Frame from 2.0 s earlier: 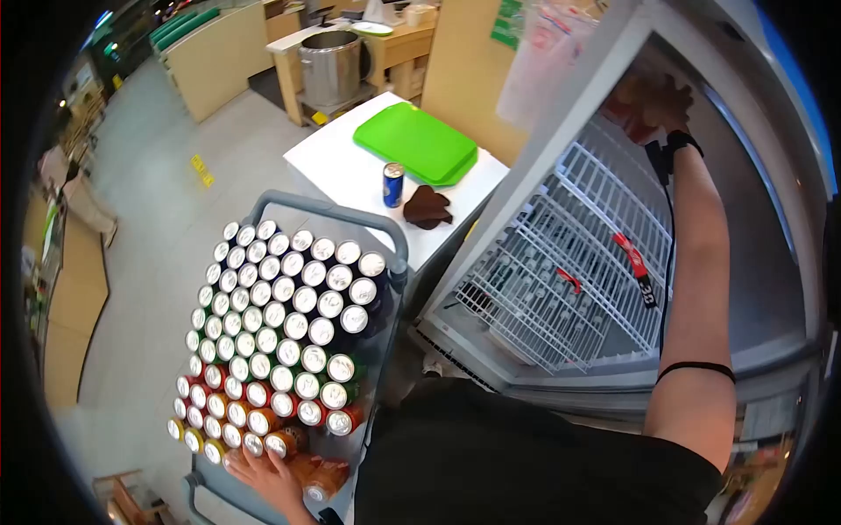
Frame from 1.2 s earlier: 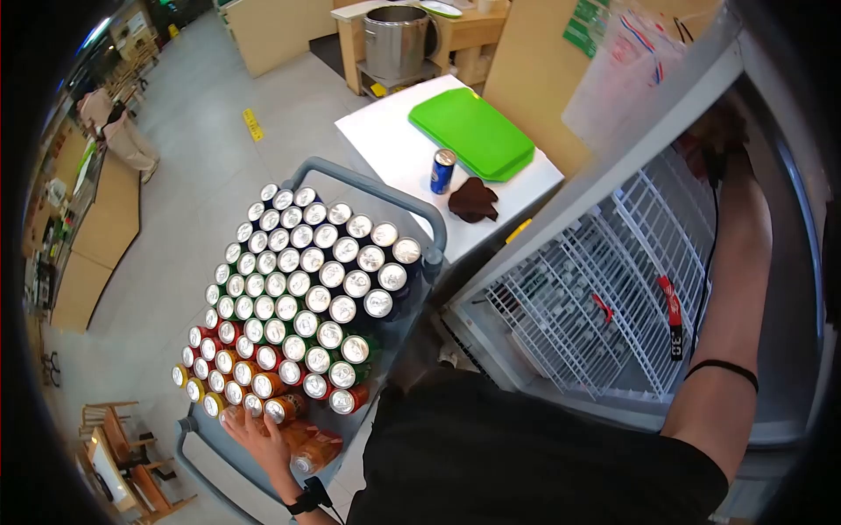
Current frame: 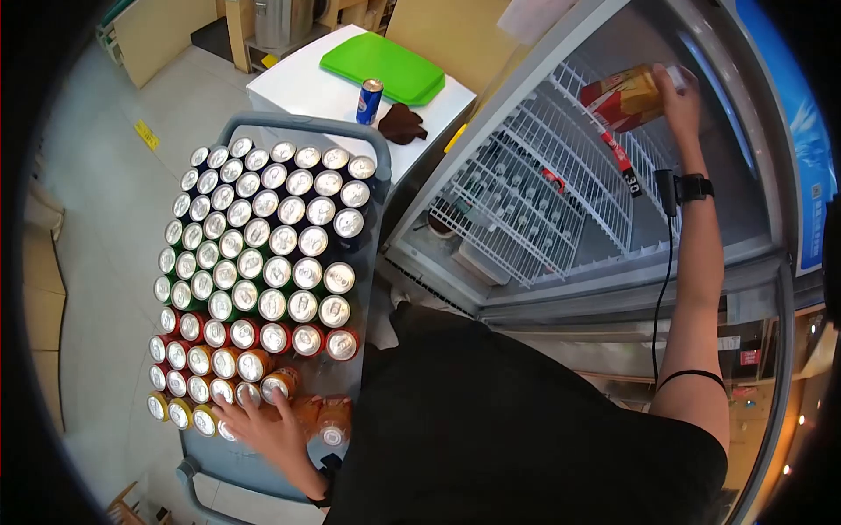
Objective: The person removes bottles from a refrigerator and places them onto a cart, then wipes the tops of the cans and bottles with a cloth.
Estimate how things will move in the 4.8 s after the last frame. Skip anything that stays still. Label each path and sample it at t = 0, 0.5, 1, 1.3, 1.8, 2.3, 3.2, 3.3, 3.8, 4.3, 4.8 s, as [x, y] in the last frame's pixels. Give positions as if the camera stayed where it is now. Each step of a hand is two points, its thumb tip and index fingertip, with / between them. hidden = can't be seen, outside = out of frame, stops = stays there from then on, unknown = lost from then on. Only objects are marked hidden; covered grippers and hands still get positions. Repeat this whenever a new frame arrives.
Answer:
amber tea bottle with red label: [623, 88] [642, 123] [632, 148] [597, 298] [287, 515] [179, 448] [161, 426] stops
amber tea bottle with red label: [633, 106] [646, 142] [609, 176] [638, 368] [504, 436] [402, 498] outside [308, 523] [211, 469] [194, 444] [183, 435]
left hand: [270, 395]/[241, 391] [281, 398]/[239, 392] [450, 329]/[421, 294] [574, 314]/[530, 239] [303, 507]/[255, 480] [181, 431]/[165, 434] [365, 494]/[294, 496] [332, 490]/[275, 494] [218, 449]/[198, 457] [214, 429]/[180, 435] [214, 493]/[190, 500]
right hand: [653, 65]/[674, 70] [671, 148]/[699, 155] [665, 184]/[673, 169] [650, 331]/[613, 297] [546, 405]/[486, 363] [431, 497]/[408, 443] outside outside [423, 415]/[398, 399] [433, 418]/[411, 397] [441, 417]/[420, 389]

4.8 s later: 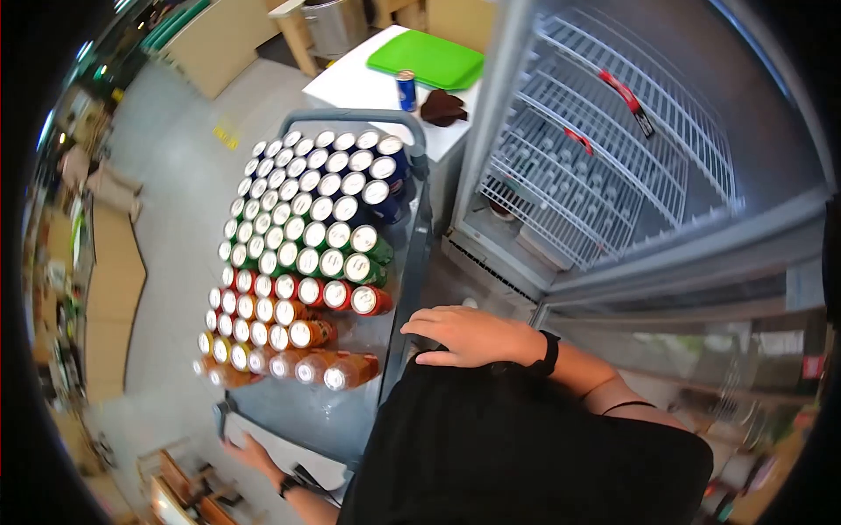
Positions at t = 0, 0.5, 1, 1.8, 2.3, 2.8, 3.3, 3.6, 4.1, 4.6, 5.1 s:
gray utility cart: [315, 289] [315, 284] [315, 285] [318, 293] [323, 306] [318, 297] [322, 300] [315, 292] [315, 282] [316, 291] [315, 283]
brown cloth: [443, 108] [443, 108] [443, 108] [438, 108] [437, 101] [397, 99] [401, 114] [399, 115] [401, 116] [413, 120] [414, 119]
left hand: [244, 432]/[220, 436] [290, 470]/[273, 479] [295, 474]/[280, 480] [296, 477]/[284, 487] [296, 478]/[288, 488] [286, 474]/[275, 484] [279, 471]/[269, 478] [288, 475]/[271, 482] [328, 477]/[319, 495] [351, 393]/[352, 385] [355, 395]/[355, 384]
right hand: [421, 362]/[408, 332] [446, 343]/[432, 316] [429, 214]/[424, 197] [426, 105]/[447, 82] [429, 110]/[439, 94] [392, 107]/[398, 92] [406, 136]/[401, 108] [404, 137]/[398, 110] [403, 131]/[398, 111] [413, 136]/[407, 116] [413, 136]/[406, 113]

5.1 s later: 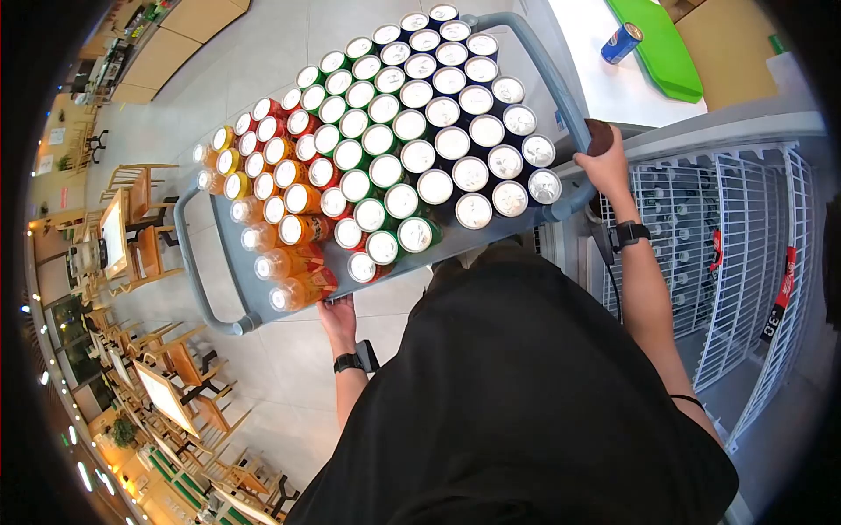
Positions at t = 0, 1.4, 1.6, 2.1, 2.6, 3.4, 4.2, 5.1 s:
brown cloth: [598, 136] [562, 80] [567, 75] [566, 77] [570, 79] [471, 200] [483, 193] [497, 187]
left hand: [314, 294]/[323, 282] [321, 296]/[331, 282] [322, 298]/[332, 288] [410, 290]/[404, 288] [491, 220]/[453, 200] [488, 218]/[459, 196] [492, 220]/[463, 194] [496, 217]/[465, 188]
right hand: [579, 152]/[598, 123] [561, 95]/[568, 62] [557, 91]/[569, 60] [558, 93]/[571, 61] [558, 87]/[573, 64] [482, 215]/[474, 200] [505, 210]/[497, 201] [517, 200]/[511, 192]

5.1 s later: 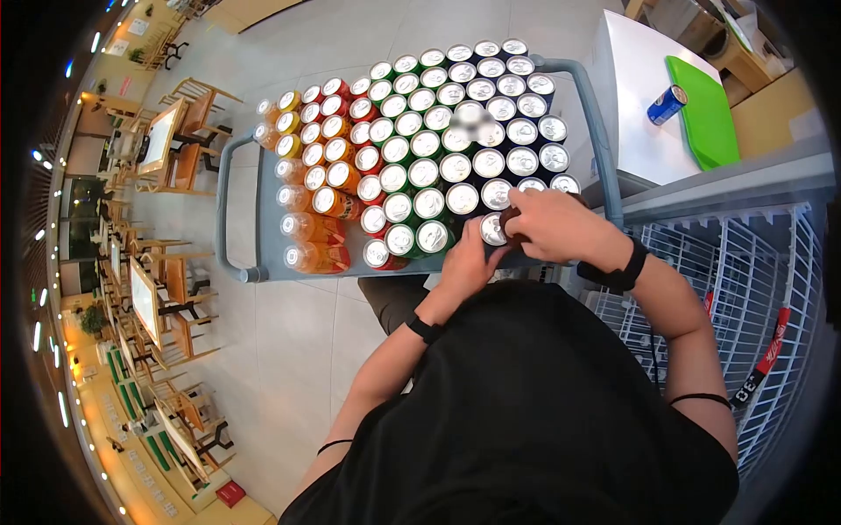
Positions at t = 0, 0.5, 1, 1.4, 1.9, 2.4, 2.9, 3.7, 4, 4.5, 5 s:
brown cloth: [511, 223] [527, 219] [541, 213] [553, 215] [542, 215] [572, 176] [560, 222] [569, 209] [578, 222] [565, 185] [575, 182]
left hand: [504, 251]/[485, 216] [520, 255]/[504, 215] [537, 245]/[527, 209] [535, 243]/[521, 213] [532, 244]/[521, 214] [539, 244]/[523, 208] [568, 245]/[561, 177] [569, 241]/[559, 177] [568, 241]/[558, 178] [571, 244]/[551, 173] [570, 245]/[557, 177]
right hand: [525, 240]/[522, 232] [543, 239]/[537, 229] [556, 240]/[552, 230] [564, 236]/[561, 230] [558, 241]/[560, 234] [582, 201]/[576, 192] [576, 239]/[574, 234] [588, 233]/[582, 228] [593, 234]/[590, 230] [574, 207]/[571, 196] [587, 204]/[583, 196]

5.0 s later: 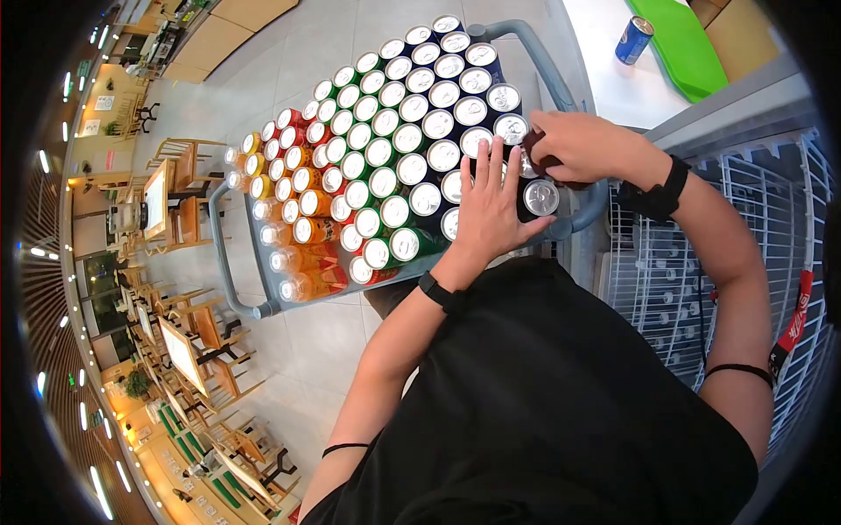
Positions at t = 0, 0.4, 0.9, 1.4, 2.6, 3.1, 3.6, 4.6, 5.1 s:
brown cloth: [536, 150] [533, 157] [536, 155] [536, 152] [495, 139] [506, 131] [497, 136] [533, 156] [497, 83]
right hand: [555, 170]/[549, 163] [547, 178]/[544, 174] [554, 175]/[548, 170] [555, 173]/[550, 165] [544, 143]/[529, 118] [552, 80]/[535, 62] [561, 64]/[539, 46] [548, 159]/[534, 136] [535, 81]/[516, 77]

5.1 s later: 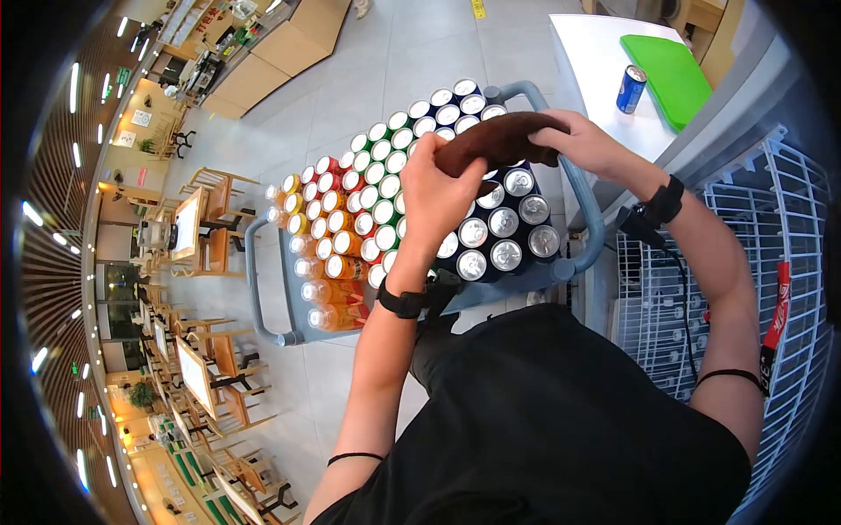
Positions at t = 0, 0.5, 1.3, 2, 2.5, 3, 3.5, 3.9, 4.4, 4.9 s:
brown cloth: [499, 142] [533, 171] [465, 237] [474, 222] [472, 215] [471, 227] [462, 235] [470, 221] [438, 243] [452, 239]
left hand: [480, 160]/[455, 158] [478, 203]/[493, 189] [489, 283]/[479, 247] [481, 282]/[479, 247] [481, 281]/[478, 248] [481, 283]/[479, 247] [480, 282]/[478, 249] [474, 288]/[468, 248] [452, 279]/[425, 251] [442, 263]/[425, 248]
right hand: [530, 138]/[516, 135] [520, 146]/[507, 129] [473, 243]/[460, 227] [485, 228]/[468, 222] [483, 226]/[467, 222] [486, 235]/[468, 230] [473, 233]/[469, 233] [483, 230]/[461, 226] [450, 246]/[437, 241] [460, 244]/[448, 241]

